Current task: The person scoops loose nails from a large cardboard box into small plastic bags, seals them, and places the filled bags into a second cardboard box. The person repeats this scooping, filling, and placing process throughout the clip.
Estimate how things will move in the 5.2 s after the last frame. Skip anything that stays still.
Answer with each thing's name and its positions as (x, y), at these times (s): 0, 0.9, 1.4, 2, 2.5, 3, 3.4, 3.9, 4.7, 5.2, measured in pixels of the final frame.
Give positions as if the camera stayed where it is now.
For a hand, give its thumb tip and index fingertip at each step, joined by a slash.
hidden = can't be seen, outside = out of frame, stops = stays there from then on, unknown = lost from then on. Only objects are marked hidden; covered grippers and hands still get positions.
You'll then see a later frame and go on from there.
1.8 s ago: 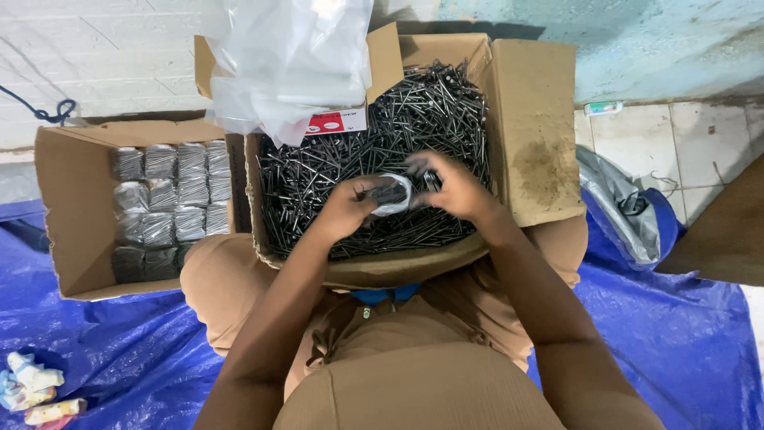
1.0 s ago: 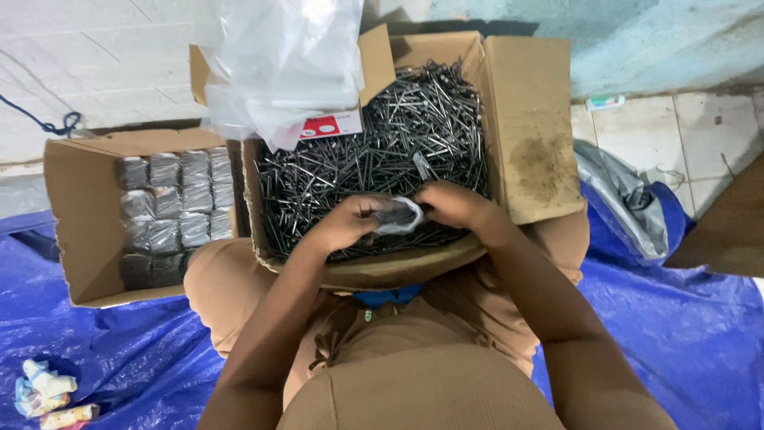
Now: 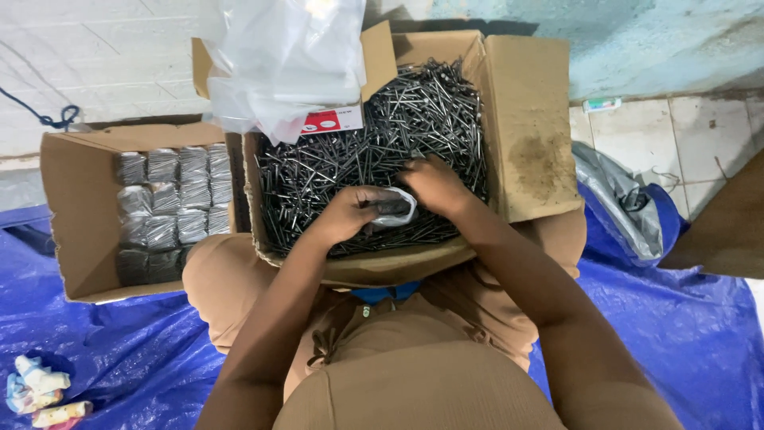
right hand: (411, 183)/(403, 183) (400, 207)/(389, 187) (392, 206)/(404, 207) (403, 185)/(398, 183) (403, 201)/(399, 175) (409, 209)/(398, 216) (409, 182)/(395, 167) (395, 194)/(394, 188) (401, 194)/(399, 188) (392, 195)/(391, 190)

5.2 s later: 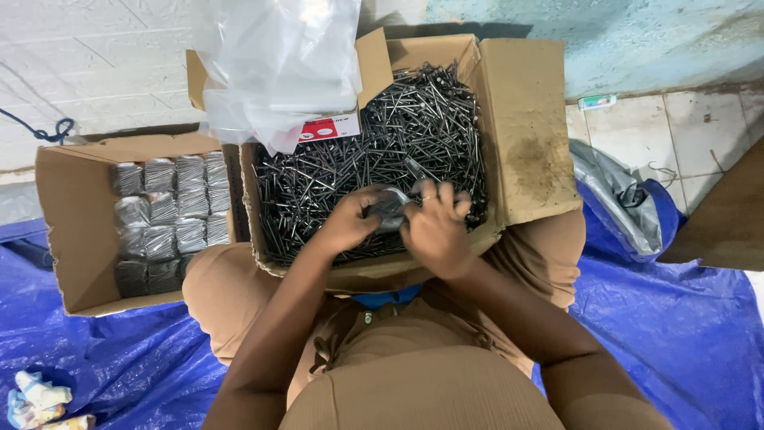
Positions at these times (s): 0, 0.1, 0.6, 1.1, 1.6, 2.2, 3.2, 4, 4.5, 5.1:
left hand: (376, 216)/(391, 197) (376, 216)/(391, 197) (377, 218)/(393, 198) (377, 221)/(396, 199) (381, 219)/(395, 201) (379, 220)/(394, 201) (374, 222)/(393, 205) (379, 222)/(392, 212) (382, 214)/(393, 201) (376, 210)/(390, 192)
right hand: (391, 197)/(389, 191) (391, 193)/(390, 187) (400, 171)/(399, 164) (434, 151)/(438, 145) (399, 201)/(393, 206) (419, 190)/(409, 184) (423, 185)/(422, 177) (409, 218)/(405, 222) (399, 216)/(398, 218) (398, 209)/(393, 202)

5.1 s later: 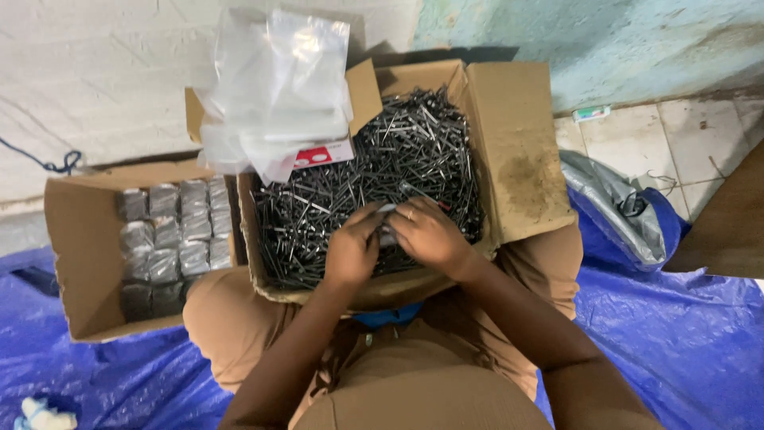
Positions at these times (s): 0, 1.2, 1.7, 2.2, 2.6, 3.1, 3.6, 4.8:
small clear plastic bag of nails: (386, 227) (384, 201) (382, 203) (381, 194) (385, 198) (384, 201) (387, 205) (379, 207)
left hand: (374, 231)/(388, 213) (366, 206)/(380, 185) (365, 208)/(380, 191) (371, 199)/(382, 184) (368, 201)/(382, 182) (365, 210)/(380, 188) stops
right hand: (396, 229)/(391, 222) (406, 222)/(403, 218) (426, 202)/(422, 193) (400, 206)/(392, 201) (411, 211)/(409, 214) (403, 226)/(403, 226) (408, 235)/(399, 234) (396, 202)/(390, 206)

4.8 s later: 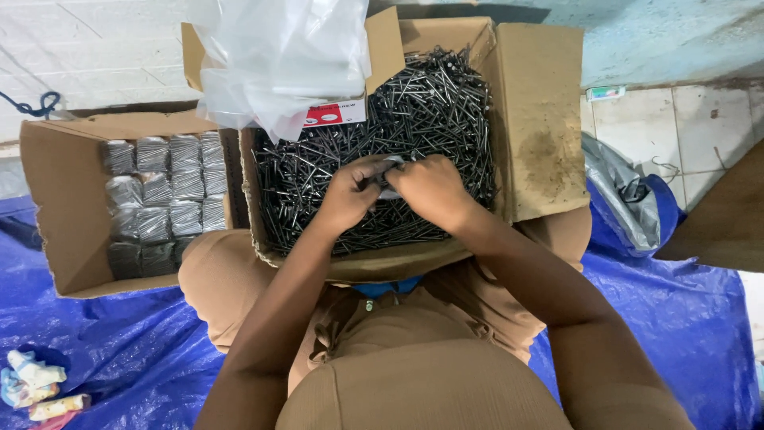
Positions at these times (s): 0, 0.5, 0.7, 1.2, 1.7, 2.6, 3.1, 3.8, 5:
left hand: (377, 184)/(390, 161) (390, 186)/(404, 174) (387, 180)/(403, 167) (381, 178)/(396, 155) (379, 181)/(398, 158) (387, 185)/(399, 159) (380, 188)/(399, 168) (375, 179)/(394, 158) (379, 185)/(397, 161)
right hand: (404, 175)/(397, 179) (409, 194)/(405, 189) (408, 184)/(405, 183) (432, 185)/(425, 178) (445, 199)/(448, 186) (404, 175)/(399, 177) (411, 193)/(405, 191) (424, 204)/(417, 194) (409, 181)/(406, 172)

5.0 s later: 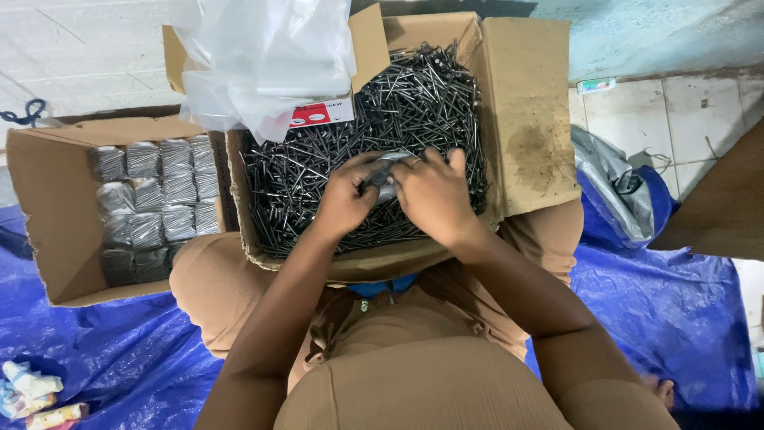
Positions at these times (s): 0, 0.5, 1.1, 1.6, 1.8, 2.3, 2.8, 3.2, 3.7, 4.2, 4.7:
right hand: (401, 182)/(398, 173) (418, 219)/(416, 212) (416, 217)/(419, 207) (436, 177)/(439, 165) (406, 170)/(396, 166) (398, 188)/(389, 181) (419, 210)/(413, 205) (420, 199)/(415, 190) (433, 192)/(433, 182) (389, 181)/(385, 180) (389, 190)/(385, 184)

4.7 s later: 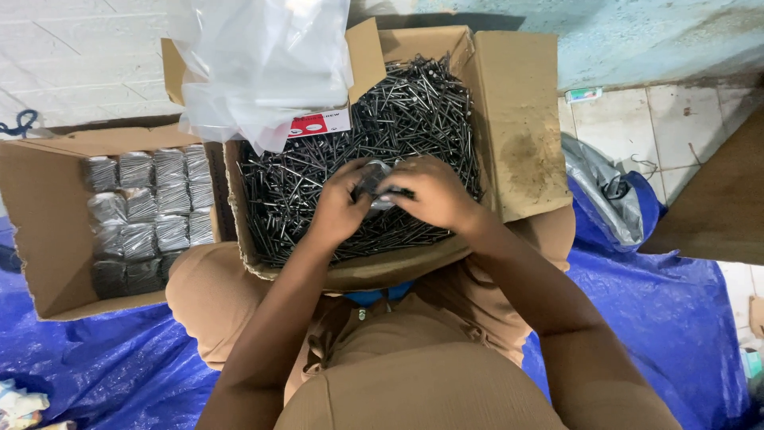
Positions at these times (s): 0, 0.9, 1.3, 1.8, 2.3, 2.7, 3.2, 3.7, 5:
small clear plastic bag of nails: (376, 185) (378, 186) (380, 186) (376, 186) (385, 184) (390, 193) (385, 190) stops
long steel nail: hidden (411, 186) (393, 181) hidden hidden hidden hidden hidden hidden
left hand: (364, 190)/(377, 162) (365, 191)/(380, 162) (368, 192)/(379, 165) (370, 189)/(383, 166) (368, 194)/(383, 170) (372, 202)/(393, 177) (363, 190)/(386, 171) stops
right hand: (387, 196)/(383, 191) (435, 182)/(433, 174) (421, 173)/(419, 160) (390, 190)/(393, 193) (428, 191)/(414, 193) (408, 199)/(411, 194) (464, 202)/(463, 188) (396, 200)/(391, 191) (397, 236)/(392, 225)

